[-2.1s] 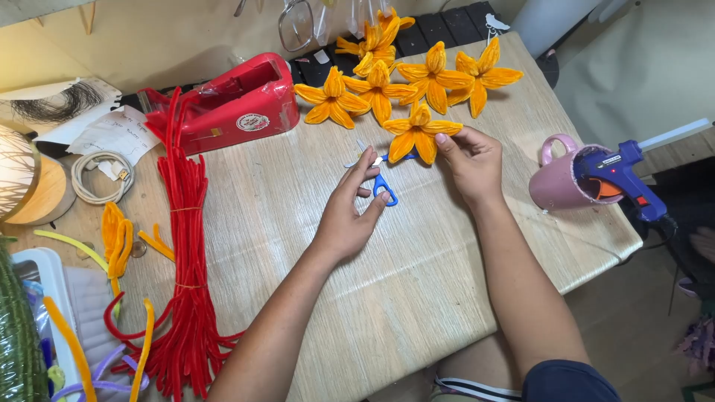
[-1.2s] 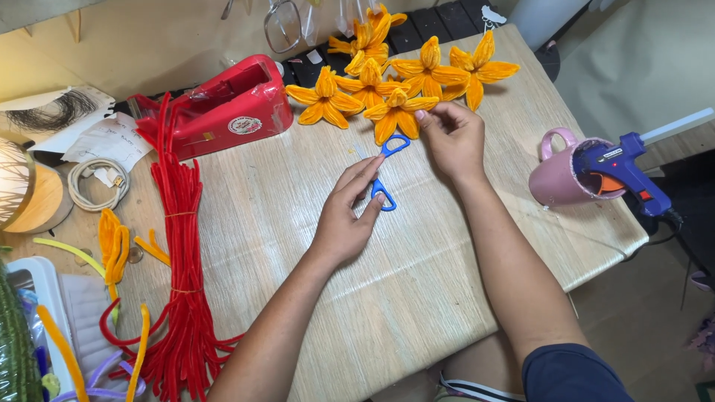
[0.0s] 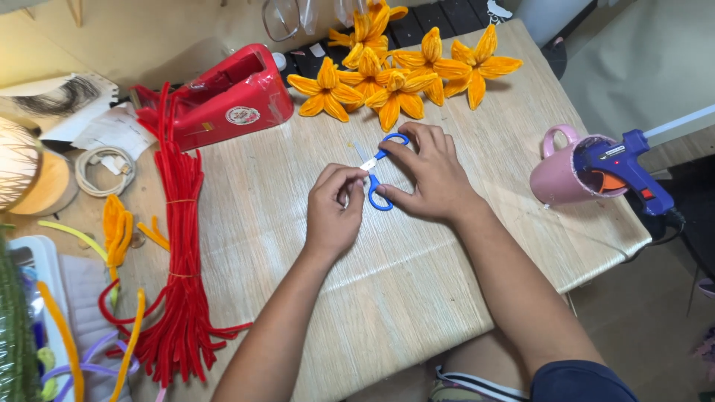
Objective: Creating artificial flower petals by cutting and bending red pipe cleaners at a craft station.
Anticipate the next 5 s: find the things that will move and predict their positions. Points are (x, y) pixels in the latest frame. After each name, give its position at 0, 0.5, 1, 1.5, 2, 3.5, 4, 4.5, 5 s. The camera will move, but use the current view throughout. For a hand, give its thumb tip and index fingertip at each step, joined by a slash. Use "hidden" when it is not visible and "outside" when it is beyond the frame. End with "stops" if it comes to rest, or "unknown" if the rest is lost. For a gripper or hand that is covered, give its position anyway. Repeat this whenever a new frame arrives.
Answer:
blue-handled scissors: (373, 168) (371, 165) (370, 160) (369, 162) (379, 156) (375, 199) (378, 211) stops
bundle of red pipe cleaners: (183, 242) (183, 242) (183, 242) (183, 242) (183, 242) (340, 249) (361, 239) (363, 232) (358, 240)
thin rubber band: (182, 201) (182, 201) (182, 201) (182, 201) (182, 201) (329, 182) (358, 199) (365, 184) (435, 141)
left hand: (359, 182)/(369, 174) (362, 185)/(372, 182) (361, 177)/(370, 173) (361, 175)/(370, 173) (362, 181)/(373, 175) (352, 228)/(352, 215) (382, 235)/(377, 221) (381, 241)/(381, 231) (375, 250)/(377, 239)
right hand: (378, 189)/(381, 147) (370, 187)/(369, 140) (371, 191)/(376, 135) (374, 189)/(376, 136) (390, 174)/(395, 150) (393, 210)/(403, 195) (369, 195)/(366, 191) (380, 173)/(380, 169) (460, 109)/(459, 107)

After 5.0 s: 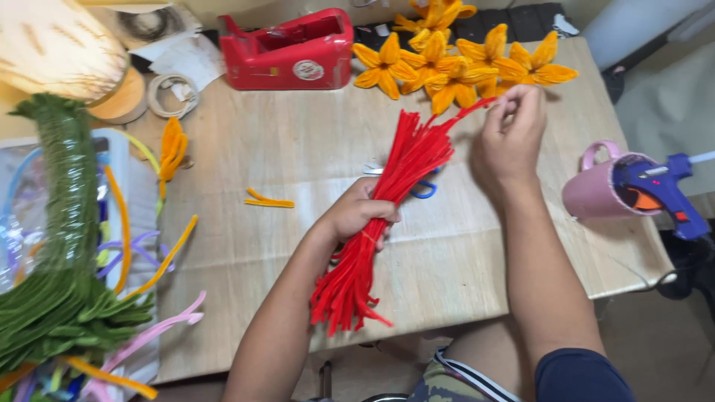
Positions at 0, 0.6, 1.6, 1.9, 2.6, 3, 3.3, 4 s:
bundle of red pipe cleaners: (382, 207) (384, 206) (332, 184) (338, 173) (334, 166) stops
thin rubber band: (476, 129) (566, 98) (573, 103) (542, 119) (460, 163) (405, 193) hidden hidden
red pipe cleaner: (469, 111) (496, 126) (485, 72) (458, 70) (400, 147) (392, 181) (398, 181) (396, 172)
red pipe cleaner: hidden (489, 131) (480, 76) (452, 74) hidden hidden hidden hidden
left hand: (397, 218)/(400, 209) (397, 218)/(392, 210) (343, 158)/(349, 185) (342, 144)/(341, 152) (401, 193)/(410, 177) (392, 187)/(404, 157) (388, 181)/(400, 175) (390, 181)/(398, 178)
right hand: (506, 103)/(506, 101) (592, 94)/(586, 95) (585, 91)/(585, 89) (539, 90)/(541, 89) (427, 169)/(427, 169) (405, 193)/(404, 197) (415, 194)/(412, 198) (587, 109)/(581, 110)

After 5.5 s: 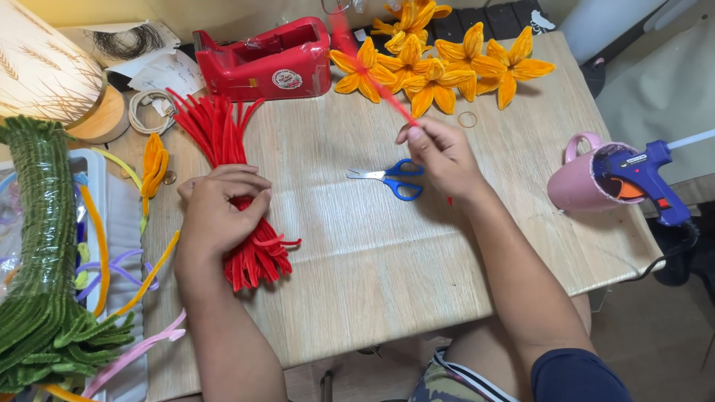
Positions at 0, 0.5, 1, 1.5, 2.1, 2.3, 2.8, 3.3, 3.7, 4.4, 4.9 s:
red pipe cleaner: (397, 106) (353, 174) (360, 176) (395, 158) (362, 224) (363, 210) (351, 175) (370, 188) (380, 185) (383, 189) (386, 194)
red pipe cleaner: (391, 100) (313, 170) (309, 155) (286, 152) stops
left hand: (267, 197)/(268, 210) (375, 196)/(367, 170) (335, 170)/(342, 166) (324, 172)/(313, 155) (343, 172)/(361, 164) (366, 184)/(383, 195) (349, 178)/(365, 184) (369, 187)/(383, 189) (373, 192)/(386, 199) (375, 191)/(384, 213) (376, 193)/(385, 215)
right hand: (411, 128)/(396, 139) (373, 184)/(374, 196) (373, 186)/(374, 200) (398, 189)/(394, 169) (363, 214)/(387, 236) (357, 228)/(374, 240) (358, 177)/(353, 174) (380, 152)/(374, 157) (385, 146)/(381, 150) (379, 154)/(375, 154) (376, 164)/(373, 165)

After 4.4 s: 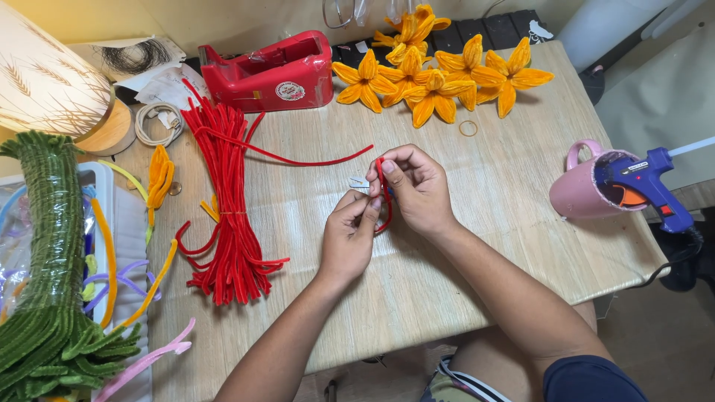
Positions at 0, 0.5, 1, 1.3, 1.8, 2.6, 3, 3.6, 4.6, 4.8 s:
blue-handled scissors: (378, 186) (378, 186) (378, 186) (378, 186) (378, 186) (397, 182) (403, 196) (391, 205) (390, 211) (416, 190)
red pipe cleaner: (385, 197) (388, 201) (376, 214) (406, 176) (393, 194) (337, 171) (320, 161) (328, 167) (335, 184) (327, 175)
left hand: (377, 198)/(387, 221) (379, 201)/(388, 222) (371, 196)/(390, 205) (389, 206)/(390, 230) (399, 210)/(409, 218) (352, 174)/(361, 176) (333, 159)/(342, 157) (344, 168)/(353, 164) (366, 182)/(369, 178) (349, 175)/(354, 172)
right hand: (381, 162)/(377, 163) (378, 172)/(375, 173) (369, 178)/(368, 189) (425, 130)/(421, 133) (398, 144)/(397, 144) (416, 195)/(421, 182) (425, 201)/(433, 206) (417, 234)/(408, 217) (409, 241)/(407, 220) (445, 236)/(420, 212)

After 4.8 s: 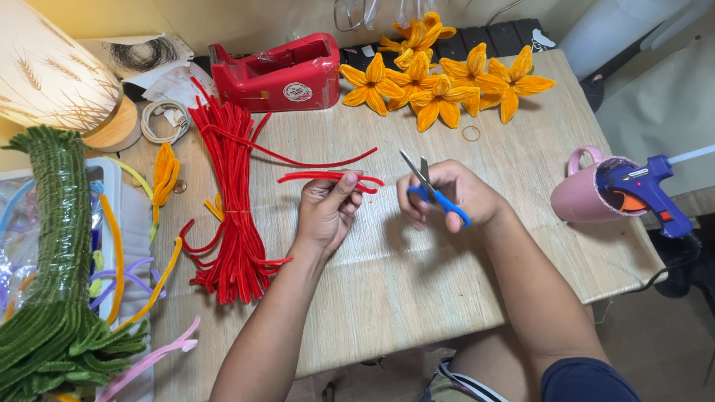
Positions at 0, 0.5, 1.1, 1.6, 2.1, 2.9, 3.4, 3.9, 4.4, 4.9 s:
blue-handled scissors: (430, 190) (397, 166) (403, 214) stops
red pipe cleaner: (331, 176) (348, 180) (352, 183) (355, 183) (376, 226) (364, 192) (393, 200) (334, 181) (335, 180) (362, 186)
short red pipe cleaner piece: hidden (354, 174) (357, 175) (378, 198) (372, 181) (376, 185) (384, 175) (424, 228) stops
left hand: (352, 177)/(357, 174) (363, 180)/(373, 192) (370, 184)/(377, 196) (372, 185)/(377, 203) (377, 199)/(380, 215) (374, 186)/(382, 205) (373, 205)/(373, 204) (343, 180)/(364, 167) (342, 176)/(366, 168) (368, 203)/(365, 226)
right hand: (451, 237)/(425, 213) (414, 190)/(417, 158) (381, 207)/(375, 210) (380, 184)/(376, 186) (376, 183)/(368, 180) (373, 185)/(368, 188) (386, 163)/(384, 170) (406, 167)/(409, 157) (368, 206)/(358, 215) (371, 179)/(360, 177)

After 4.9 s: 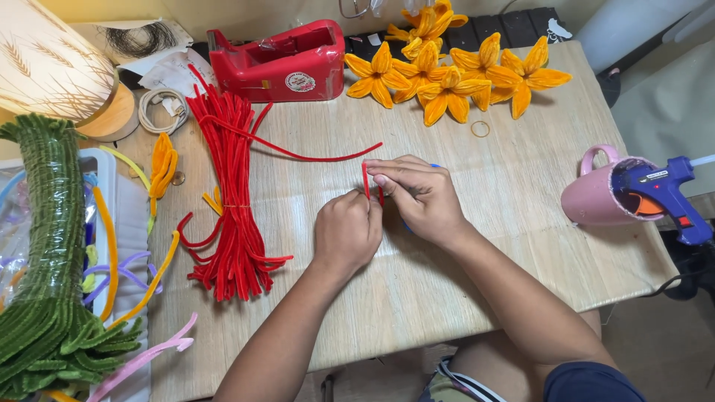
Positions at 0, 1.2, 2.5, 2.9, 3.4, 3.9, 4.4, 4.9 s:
red pipe cleaner: (366, 182) (388, 197) (383, 185) (400, 181) (469, 204) hidden hidden hidden
red pipe cleaner: (296, 156) (296, 156) (296, 156) (296, 156) (296, 156) (303, 164) (364, 194) (364, 220)
left hand: (372, 199)/(368, 223) (384, 192)/(392, 193) (377, 184)/(382, 202) (389, 188)/(381, 228) (350, 182)/(351, 163) (338, 177)/(345, 168) (351, 171)/(339, 149) (341, 170)/(363, 163)
right hand: (376, 176)/(364, 173) (378, 175)/(369, 171) (388, 169)/(381, 171) (405, 155)/(402, 163) (449, 174)/(459, 183) (387, 188)/(384, 176) (396, 191)/(388, 202) (398, 178)/(382, 174)

